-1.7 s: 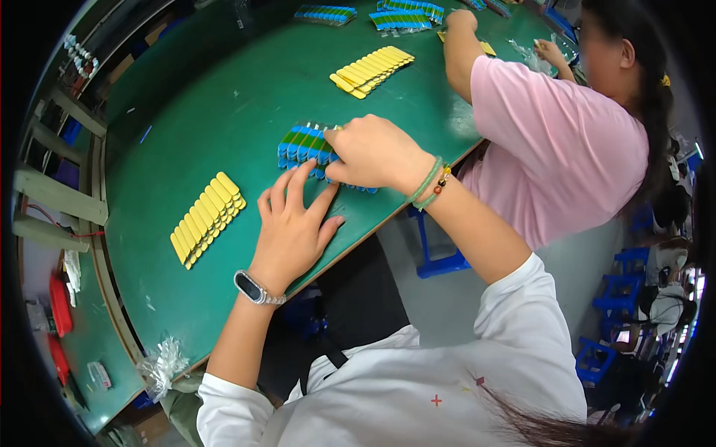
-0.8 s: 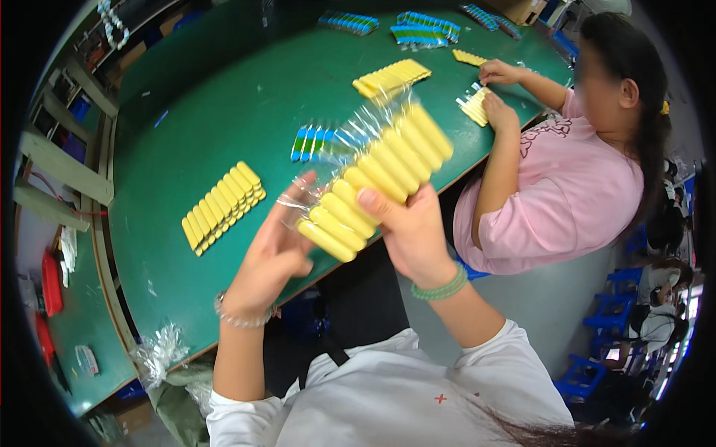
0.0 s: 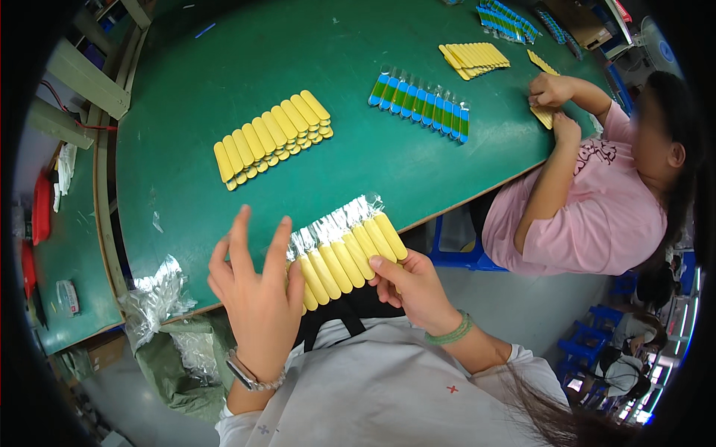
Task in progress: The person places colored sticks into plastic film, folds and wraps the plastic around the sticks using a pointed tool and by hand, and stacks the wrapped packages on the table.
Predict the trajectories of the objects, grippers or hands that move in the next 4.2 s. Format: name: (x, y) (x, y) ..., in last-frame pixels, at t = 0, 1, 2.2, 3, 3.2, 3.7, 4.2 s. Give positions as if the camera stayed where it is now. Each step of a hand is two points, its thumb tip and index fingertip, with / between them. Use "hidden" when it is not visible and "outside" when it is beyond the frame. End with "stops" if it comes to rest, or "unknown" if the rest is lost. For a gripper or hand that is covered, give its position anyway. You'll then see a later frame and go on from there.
short strip of yellow sticks in clear film: (349, 259) (345, 258) (331, 209) (280, 230) (233, 272) (174, 225) (174, 225)
single yellow and blue stick tool: hidden (360, 212) (363, 167) (350, 159) (308, 218) (379, 135) (362, 151)
left hand: (287, 265)/(275, 217) (308, 285)/(329, 244) (296, 228)/(298, 208) (231, 254)/(240, 223) (214, 283)/(217, 259) (139, 242)/(158, 204) (295, 284)/(305, 255)
right hand: (374, 257)/(370, 265) (371, 249)/(351, 232) (356, 225)/(338, 185) (339, 185)/(311, 183) (301, 236)/(279, 231) (371, 164)/(347, 142) (371, 161)/(340, 162)

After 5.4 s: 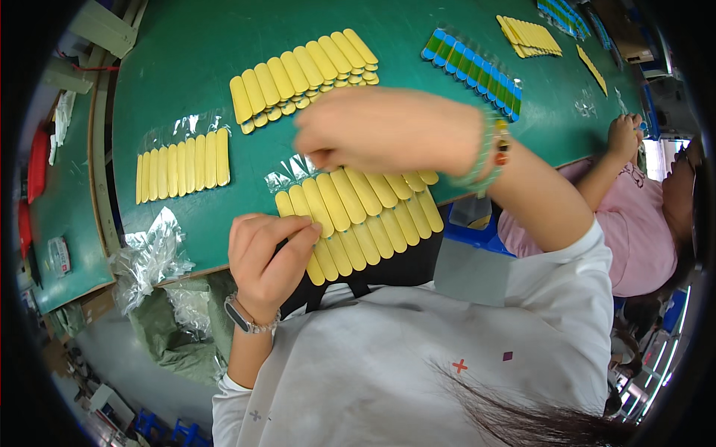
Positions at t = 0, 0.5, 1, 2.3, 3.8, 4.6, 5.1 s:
wrapped strip of yellow and blue-green sticks: (352, 196) (334, 135) (359, 127) (340, 134) (333, 138) (339, 141) (336, 145)
single yellow and blue stick tool: hidden (374, 48) (404, 70) (403, 65) (397, 71) (400, 74) (406, 76)
left hand: (310, 238)/(310, 229) (274, 162)/(269, 99) (347, 141)/(378, 75) (365, 143)/(373, 75) (324, 150)/(351, 80) (296, 177)/(329, 97) (286, 187)/(287, 138)
right hand: (335, 156)/(341, 154) (372, 66)/(387, 75) (378, 119)/(397, 88) (374, 107)/(397, 85) (368, 121)/(378, 89) (368, 122)/(396, 90) (365, 119)/(401, 88)

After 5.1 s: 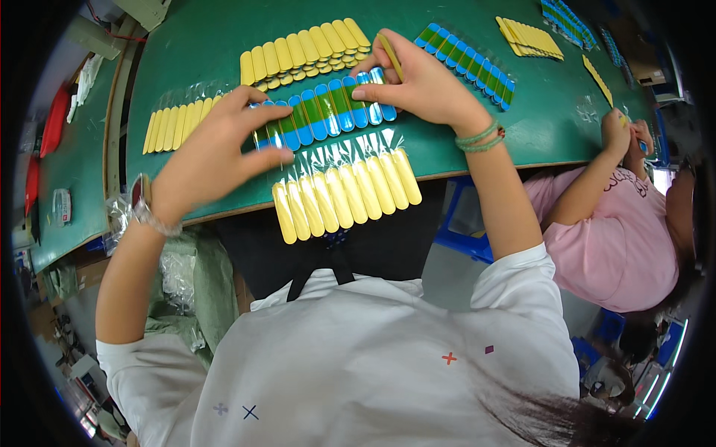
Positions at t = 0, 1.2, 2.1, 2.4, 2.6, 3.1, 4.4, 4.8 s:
wrapped strip of yellow and blue-green sticks: (322, 112) (334, 206) (338, 166) (297, 40) (309, 47) (301, 49) stops
wrapped strip of yellow and blue-green sticks: (347, 194) (347, 194) (347, 194) (347, 194) (347, 194) (347, 194) (329, 204) (340, 186)
single yellow and blue stick tool: (392, 57) (482, 157) (477, 129) outside outside hidden hidden (429, 156)
left hand: (275, 150)/(282, 107) (237, 210)/(235, 184) (250, 186)/(235, 136) (237, 65)/(221, 26) (252, 67)/(244, 27) (340, 91)/(334, 86) (294, 248)/(290, 215) (283, 227)/(305, 189)
right hand: (352, 94)/(387, 68) (427, 175)/(467, 167) (430, 136)/(464, 139) (362, 3)/(382, 2) (354, 18)/(381, 15) outside/(374, 17) (272, 182)/(283, 178) (390, 215)/(403, 161)

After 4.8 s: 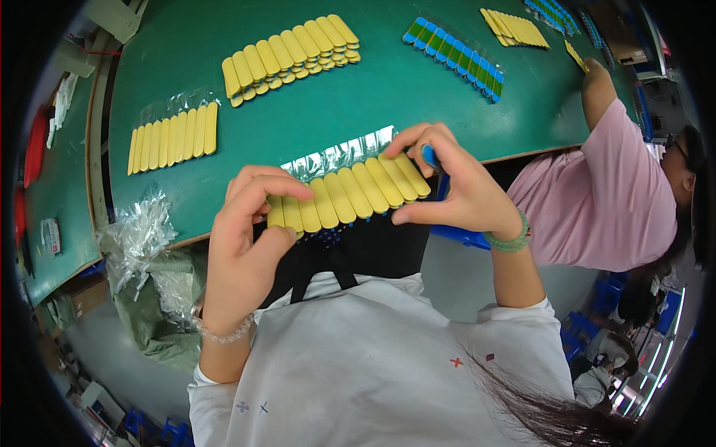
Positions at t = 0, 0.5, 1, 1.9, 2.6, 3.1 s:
wrapped strip of yellow and blue-green sticks: (347, 194) (333, 158) (343, 117) (334, 163) (360, 155) (369, 154)
single yellow and blue stick tool: (430, 156) (399, 96) (370, 71) (402, 93) (277, 153) (320, 138)
left hand: (287, 239)/(306, 198) (292, 207)/(282, 176) (310, 203)/(286, 138) (285, 200)/(299, 177) (308, 201)/(312, 190) (311, 206)/(307, 203)
right hand: (395, 218)/(404, 162) (375, 141)/(405, 120) (347, 133)/(374, 92) (403, 106)/(425, 108) (284, 139)/(284, 133) (329, 129)/(328, 123)

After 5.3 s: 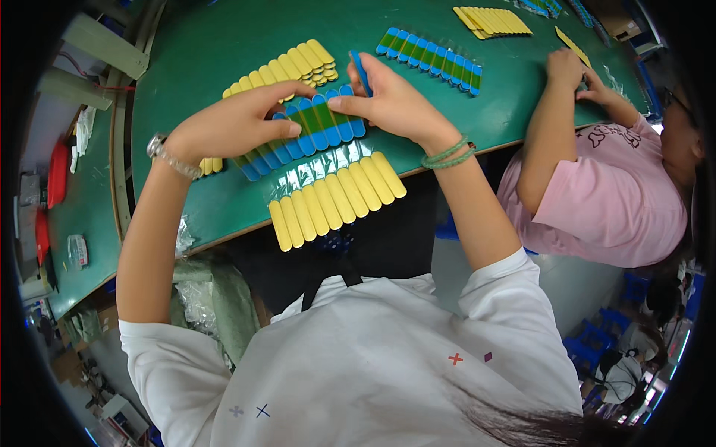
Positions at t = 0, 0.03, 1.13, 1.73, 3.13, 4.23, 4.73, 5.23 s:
wrapped strip of yellow and blue-green sticks: (304, 129) (303, 128) (305, 133) (301, 134) (291, 141) (302, 141) (297, 143) (303, 138)
single yellow and blue stick tool: (361, 74) (361, 72) (364, 80) (368, 80) (233, 131) (240, 120) (232, 142) (287, 94)
left hand: (292, 132)/(308, 95) (295, 132)/(310, 96) (282, 152)/(293, 108) (265, 157)/(270, 119) (232, 213)/(220, 188) (269, 187)/(261, 159) (259, 191)/(255, 184) (254, 137)/(245, 106)
right hand: (329, 103)/(351, 86) (330, 104)/(351, 86) (334, 106)/(358, 93) (337, 104)/(359, 97) (252, 165)/(254, 125) (248, 158)/(258, 122) (254, 178)/(253, 140) (285, 135)/(305, 108)

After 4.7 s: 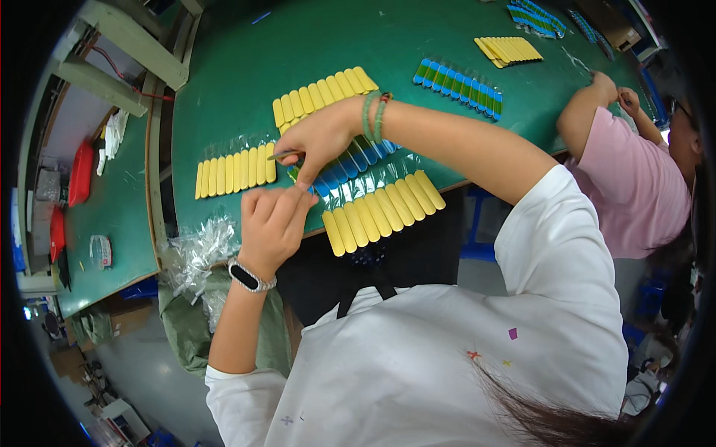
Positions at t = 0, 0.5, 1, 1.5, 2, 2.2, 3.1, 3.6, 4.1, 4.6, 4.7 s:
wrapped strip of yellow and blue-green sticks: (347, 160) (352, 156) (353, 161) (357, 158) (347, 159) (345, 171) (348, 162) (361, 153) (384, 219) (367, 183) (365, 182)
single yellow and blue stick tool: (284, 155) (339, 115) (327, 130) (330, 128) (332, 112) (341, 127) (387, 211) (409, 169) (510, 204) (465, 125) (467, 122)
left hand: (310, 202)/(308, 194) (307, 152)/(298, 123) (320, 155)/(322, 145) (336, 165)/(330, 143) (334, 169)/(324, 140) (340, 200)/(328, 152) (321, 200)/(324, 189) (343, 183)/(353, 165) (343, 259)/(326, 200) (304, 220)/(276, 175) (303, 218)/(273, 173)
right hand: (305, 190)/(305, 155) (337, 152)/(354, 128) (337, 163)/(339, 149) (337, 165)/(335, 160) (346, 166)/(341, 132) (359, 190)/(343, 157) (368, 196)/(374, 185) (407, 157)/(406, 148) (456, 215)/(494, 215) (440, 136)/(466, 143) (441, 134)/(466, 142)

